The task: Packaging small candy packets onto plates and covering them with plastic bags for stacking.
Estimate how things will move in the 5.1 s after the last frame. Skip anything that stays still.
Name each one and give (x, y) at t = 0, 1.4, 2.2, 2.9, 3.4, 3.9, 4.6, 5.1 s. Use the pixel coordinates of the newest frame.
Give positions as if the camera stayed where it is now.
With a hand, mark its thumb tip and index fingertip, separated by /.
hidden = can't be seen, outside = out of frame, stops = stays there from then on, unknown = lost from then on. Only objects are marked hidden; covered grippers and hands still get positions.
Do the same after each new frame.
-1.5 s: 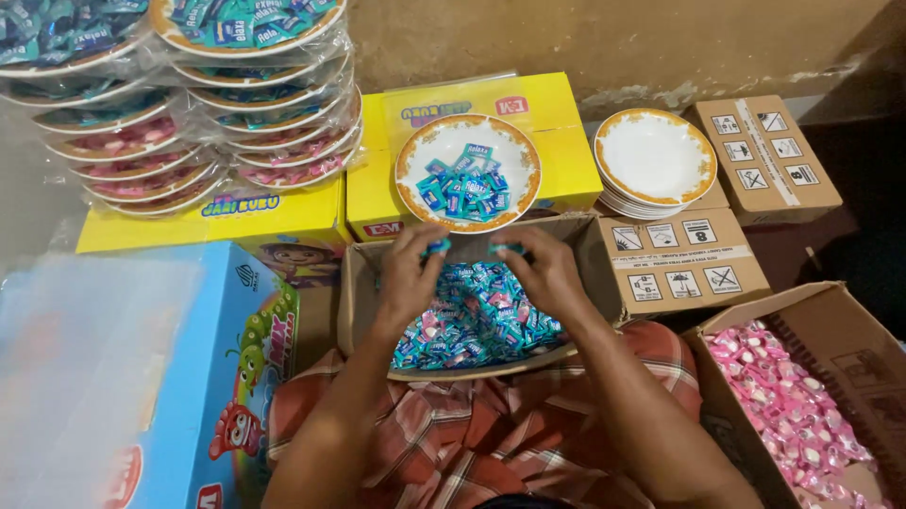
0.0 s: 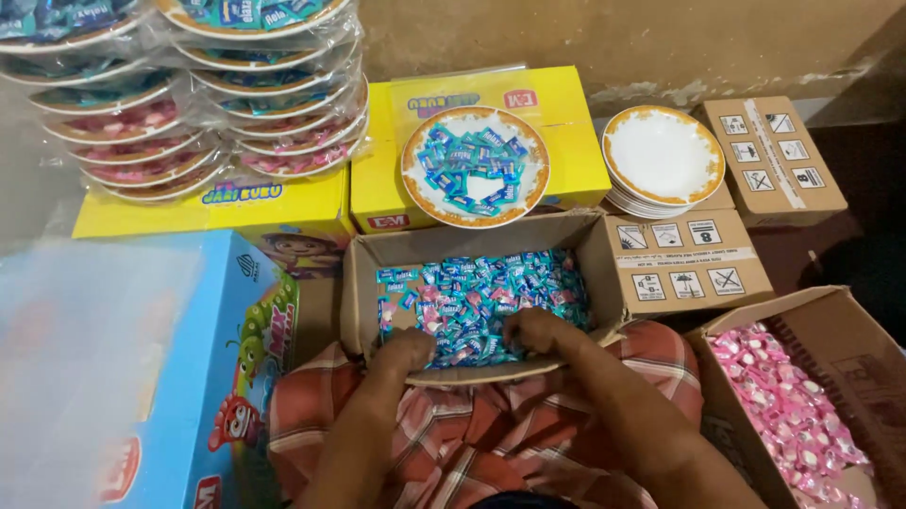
handful of teal candy packets: hidden (507, 278) (536, 237) (525, 215) hidden hidden hidden hidden
left hand: (426, 359)/(425, 359) (444, 260)/(445, 254) (425, 352)/(425, 348) (455, 231)/(446, 237) (448, 203)/(437, 224) (427, 361)/(423, 360) (433, 303)/(439, 296) (427, 297)/(431, 288)
right hand: (512, 340)/(502, 340) (509, 289)/(499, 271) (540, 241)/(531, 223) (530, 225)/(522, 205) (518, 241)/(511, 241) (506, 339)/(492, 333) (517, 285)/(512, 271) (529, 297)/(525, 259)

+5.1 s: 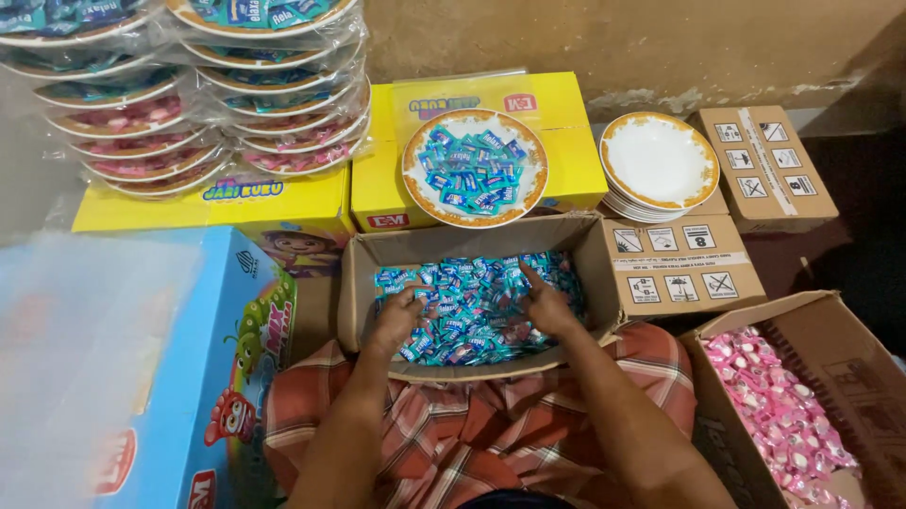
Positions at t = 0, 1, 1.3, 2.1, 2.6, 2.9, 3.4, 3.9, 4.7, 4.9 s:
left hand: (425, 298)/(429, 289) (467, 204)/(456, 194) (457, 303)/(455, 288) (432, 303)/(427, 287) (414, 285)/(419, 288) (425, 300)/(421, 283) (419, 292)/(417, 284) (458, 212)/(461, 184) (439, 212)/(438, 187) (406, 222)/(411, 213)
right hand: (525, 299)/(522, 262) (502, 209)/(497, 209) (480, 308)/(465, 290) (516, 302)/(507, 276) (514, 288)/(517, 283) (522, 286)/(521, 279) (512, 299)/(517, 292) (506, 209)/(497, 188) (452, 193)/(449, 174) (471, 202)/(470, 199)

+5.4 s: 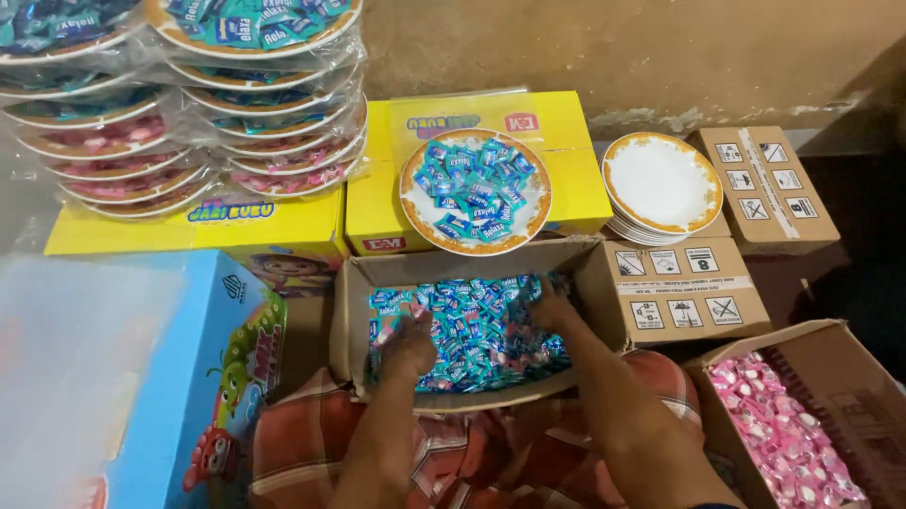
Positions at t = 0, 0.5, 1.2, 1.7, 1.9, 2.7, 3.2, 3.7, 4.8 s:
left hand: (426, 343)/(429, 317) (427, 358)/(451, 351) (425, 324)/(421, 301) (427, 314)/(423, 313) (421, 315)/(419, 308) (443, 220)/(440, 217) (447, 372)/(459, 362) (439, 329)/(444, 313) (428, 371)/(432, 371)
right hand: (530, 303)/(542, 278) (505, 338)/(486, 329) (521, 314)/(514, 290) (517, 307)/(519, 301) (531, 292)/(527, 306) (517, 233)/(511, 238) (487, 359)/(478, 357) (502, 309)/(501, 307) (500, 314)/(502, 314)

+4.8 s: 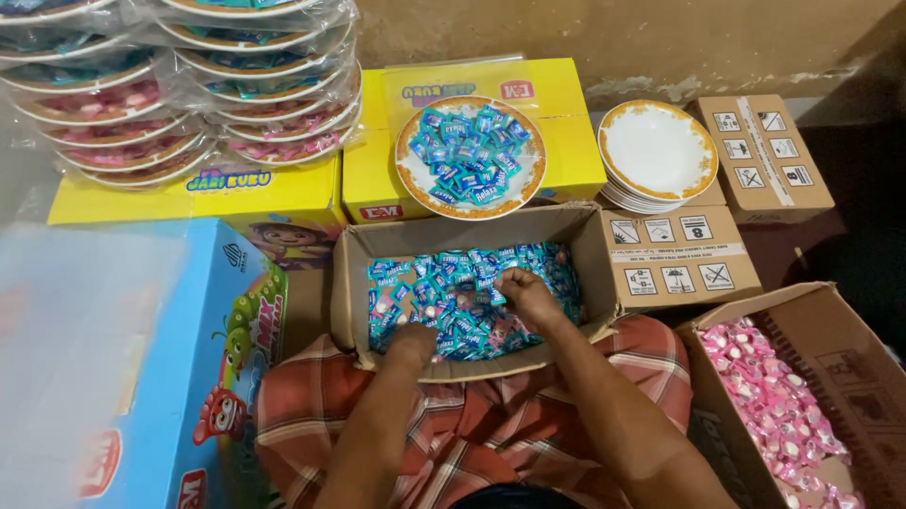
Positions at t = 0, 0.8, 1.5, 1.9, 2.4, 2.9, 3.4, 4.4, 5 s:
handful of teal candy packets: (497, 293) (489, 288) (496, 286) (494, 254) (482, 184) hidden hidden hidden hidden
handful of teal candy packets: hidden hidden hidden (428, 250) (461, 183) hidden hidden hidden hidden
left hand: (427, 338)/(431, 338) (429, 333)/(431, 337) (443, 317)/(435, 315) (431, 254)/(434, 236) (455, 197)/(458, 178) (454, 181)/(447, 164) (419, 274)/(402, 265) (417, 271)/(420, 264) (422, 290)/(424, 276)
right hand: (496, 281)/(498, 281) (496, 284)/(495, 282) (498, 278)/(499, 279) (510, 256)/(510, 249) (500, 200)/(490, 184) (467, 183)/(467, 167) (503, 275)/(506, 261) (510, 264)/(504, 239) (522, 264)/(516, 253)

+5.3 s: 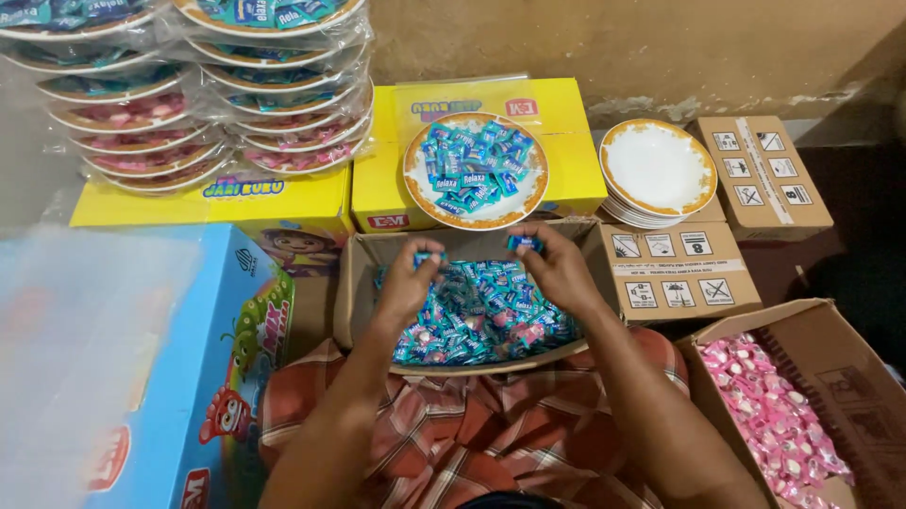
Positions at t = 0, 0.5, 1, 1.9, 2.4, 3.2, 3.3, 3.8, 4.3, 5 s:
handful of teal candy packets: hidden hidden hidden hidden hidden (542, 270) (542, 270) (546, 272) (527, 227) hidden
left hand: (434, 258)/(436, 247) (433, 198)/(434, 207) (439, 325)/(448, 300) (437, 317)/(442, 309) (431, 296)/(431, 292) (422, 293)/(421, 284) (408, 307)/(405, 299) (420, 347)/(421, 349) (446, 236)/(455, 223) (397, 226)/(404, 234)
right hand: (515, 250)/(507, 228) (512, 216)/(507, 223) (490, 319)/(487, 286) (511, 298)/(504, 293) (508, 330)/(511, 326) (531, 283)/(532, 273) (533, 284)/(532, 274) (535, 285)/(535, 278) (517, 242)/(519, 235) (503, 279)/(497, 280)

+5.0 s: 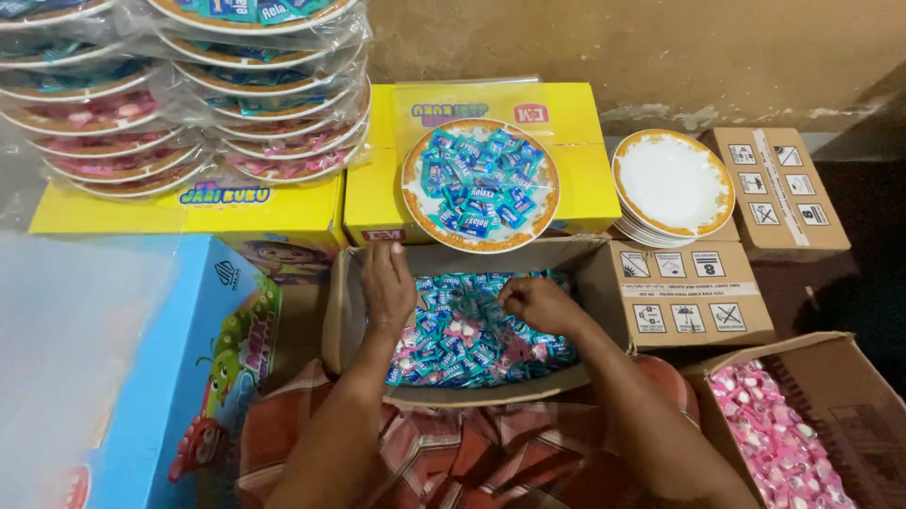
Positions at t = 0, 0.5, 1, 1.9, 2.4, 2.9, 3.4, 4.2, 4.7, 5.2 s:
handful of teal candy packets: hidden hidden (471, 312) (474, 306) (486, 209) hidden hidden hidden hidden hidden
handful of teal candy packets: hidden hidden hidden hidden hidden hidden hidden (476, 314) (484, 213) hidden
left hand: (393, 245)/(400, 252) (452, 319)/(435, 328) (433, 311)/(436, 303) (432, 309)/(430, 294) (457, 225)/(468, 194) (432, 317)/(446, 292) (434, 336)/(442, 328) (430, 315)/(425, 291) (462, 227)/(473, 194) (426, 226)/(445, 182)
right hand: (505, 303)/(499, 303) (492, 329)/(492, 329) (509, 308)/(524, 315) (513, 312)/(521, 322) (526, 223)/(512, 200) (497, 312)/(482, 301) (504, 322)/(505, 323) (521, 304)/(516, 289) (506, 215)/(499, 195) (460, 250)/(456, 222)

